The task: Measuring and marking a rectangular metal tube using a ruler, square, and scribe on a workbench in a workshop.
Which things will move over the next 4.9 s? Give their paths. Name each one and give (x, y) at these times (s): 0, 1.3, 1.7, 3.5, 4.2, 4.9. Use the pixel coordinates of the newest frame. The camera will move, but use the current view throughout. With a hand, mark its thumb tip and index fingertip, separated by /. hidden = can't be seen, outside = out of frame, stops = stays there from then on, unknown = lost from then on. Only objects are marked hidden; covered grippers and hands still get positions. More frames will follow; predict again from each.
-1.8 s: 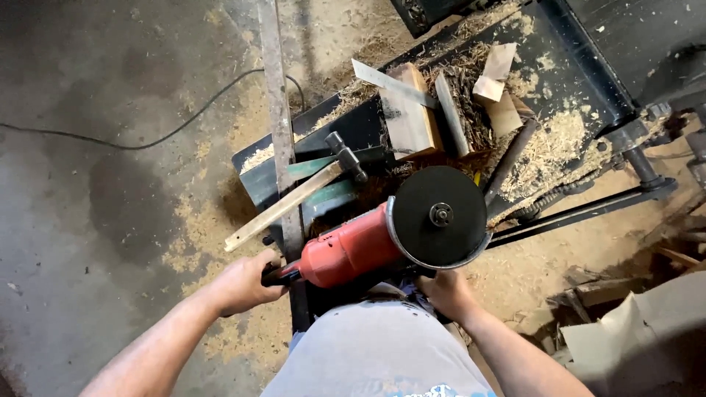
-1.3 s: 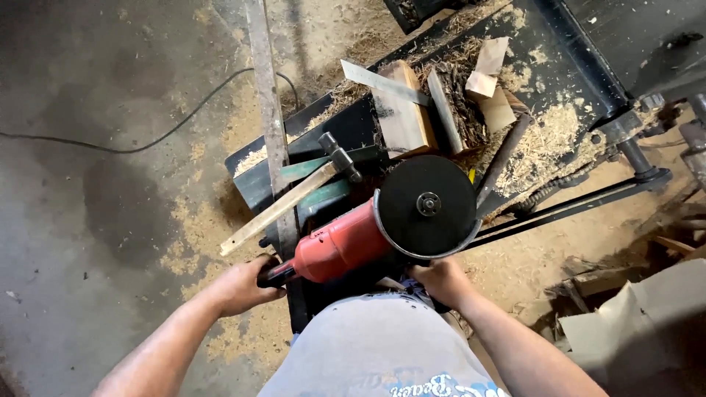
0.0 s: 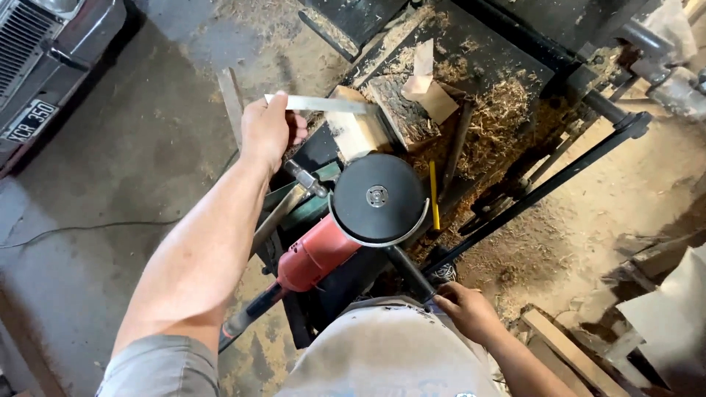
red angle grinder: (336, 234) (309, 253) (325, 239) hidden (345, 382) (345, 382)
metal try square: (325, 105) (158, 287) (231, 296) outside outside outside
left hand: (279, 96)/(298, 111) (51, 368)/(65, 375) (109, 333)/(128, 351) outside outside outside
right hand: (434, 297)/(438, 299) (361, 304)/(375, 304) (379, 299)/(405, 285) outside outside outside

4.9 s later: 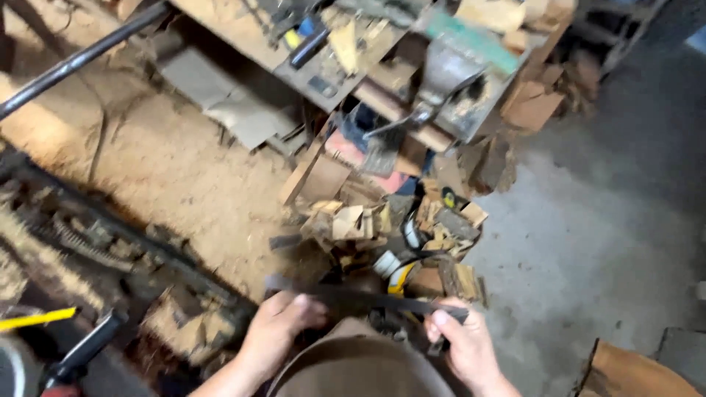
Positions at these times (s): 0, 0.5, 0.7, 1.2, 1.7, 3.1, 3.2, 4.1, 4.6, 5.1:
metal try square: (370, 300) (325, 281) (290, 257) (335, 237) (368, 151) (296, 2) stops
steel vise handle: (393, 126) (393, 126) (393, 126) (393, 126) (393, 126) (393, 110) (398, 123) (438, 136) (447, 137) (438, 138)
left hand: (303, 298)/(316, 305) (310, 280)/(324, 287) (304, 248)/(311, 250) (358, 199)/(358, 204) (405, 145)/(389, 130) (395, 12)/(398, 4) (420, 56)/(436, 28) (457, 127)/(457, 151) (432, 155)/(427, 158) (519, 32)/(530, 2)
right hand: (435, 314)/(433, 324) (405, 280)/(400, 266) (428, 264)/(423, 253) (460, 266)/(452, 258) (457, 265)/(448, 254) (374, 108)/(376, 97) (380, 112)/(394, 100) (432, 154)/(422, 156) (446, 155)/(448, 170) (443, 154)/(438, 167)

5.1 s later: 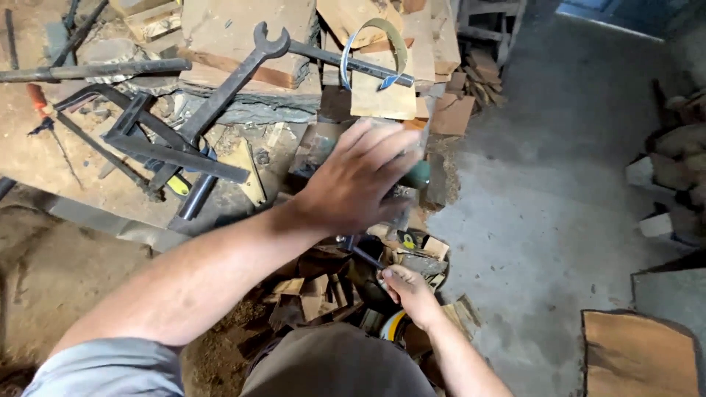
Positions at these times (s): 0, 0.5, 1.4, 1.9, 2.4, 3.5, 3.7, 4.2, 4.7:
green rectangular metal tube: (403, 172) (395, 163) (317, 97) (254, 90) (368, 179) (375, 154) (375, 155) (379, 155) (392, 163)
steel vise handle: (373, 260) (396, 256) (395, 255) (393, 258) (373, 237) stops
left hand: (417, 206)/(417, 155) (419, 186)/(410, 166) (302, 68)/(307, 74) (238, 55)/(251, 49) (334, 162)/(355, 118) (302, 146)/(294, 135) (324, 132)/(317, 132) (330, 136)/(321, 135) (330, 140)/(330, 131)
right hand: (385, 268)/(384, 284) (431, 262)/(426, 265) (427, 262)/(419, 262) (427, 265)/(417, 268) (383, 246)/(400, 197) (411, 181)/(412, 149) (410, 183)/(413, 150) (410, 185)/(415, 152) (424, 188)/(424, 164)

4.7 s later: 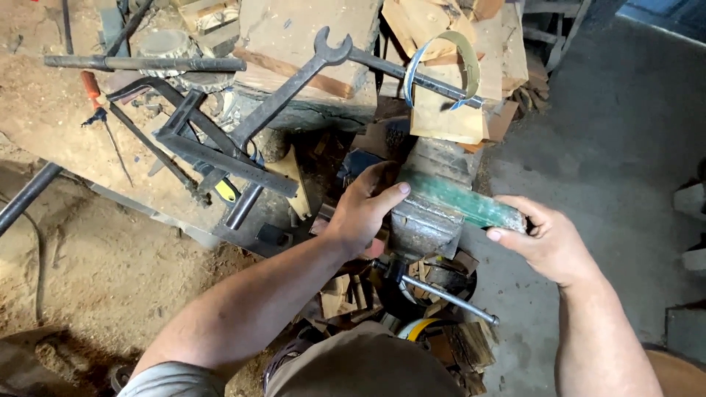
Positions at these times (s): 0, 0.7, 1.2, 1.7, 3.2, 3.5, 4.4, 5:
steel vise handle: (448, 298) (448, 298) (448, 298) (448, 298) (368, 272) (425, 271) (370, 289) (370, 289)
left hand: (407, 182)/(398, 163) (409, 187)/(397, 162) (409, 181)/(402, 162) (408, 181)/(404, 163) (406, 182)/(403, 164) (404, 181)/(404, 167) (421, 183)/(413, 159) (505, 146)/(500, 177)
right hand: (491, 231)/(491, 202) (500, 236)/(500, 208) (492, 232)/(494, 203) (507, 252)/(540, 218) (382, 294)/(379, 294) (472, 274)/(460, 275) (517, 229)/(518, 210) (520, 233)/(520, 215)

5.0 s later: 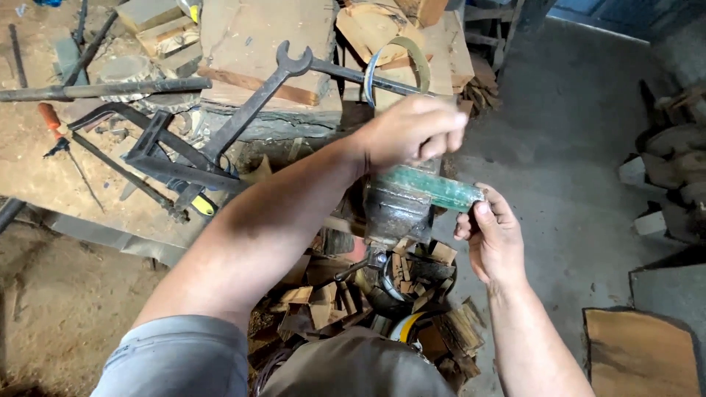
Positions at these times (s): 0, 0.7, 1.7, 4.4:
steel vise handle: (353, 269) (353, 269) (363, 259) hidden
left hand: (453, 121)/(454, 149) (432, 150)/(430, 177) (341, 261)/(353, 266) (520, 282)/(492, 301)
right hand: (482, 204)/(480, 189) (485, 205)/(488, 187) (378, 257)/(384, 248) (501, 274)/(477, 249)

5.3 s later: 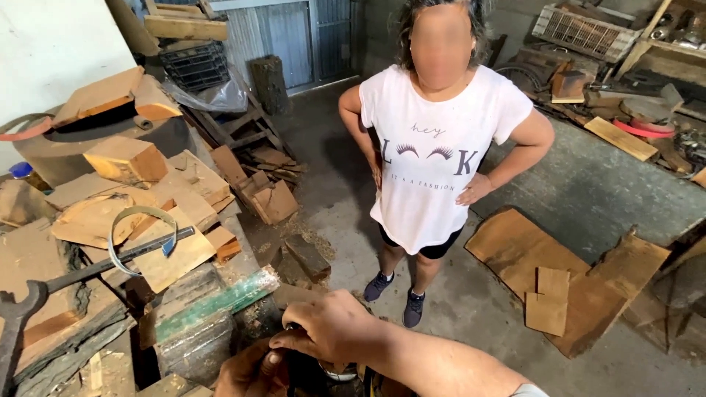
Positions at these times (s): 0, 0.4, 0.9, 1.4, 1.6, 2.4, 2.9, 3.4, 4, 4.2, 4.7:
steel vise handle: hidden hidden hidden (258, 360) (256, 364) (266, 359) (268, 363) (276, 361) (256, 367) (233, 392) outside
left hand: (280, 350)/(290, 338) (278, 350)/(289, 333) (268, 351)/(279, 336) (277, 372)/(263, 364) (280, 373)/(244, 327) (281, 370)/(257, 331) (279, 368)/(258, 339) (291, 374)/(264, 334) outside/(236, 376) outside outside
right hand: (276, 343)/(289, 320) (274, 343)/(287, 324) (265, 347)/(293, 328) (262, 363)/(274, 347) (271, 351)/(271, 338) (269, 347)/(285, 347) (274, 353)/(286, 349) (276, 350)/(285, 350) (260, 368)/(267, 349) (259, 382)/(260, 343) outside

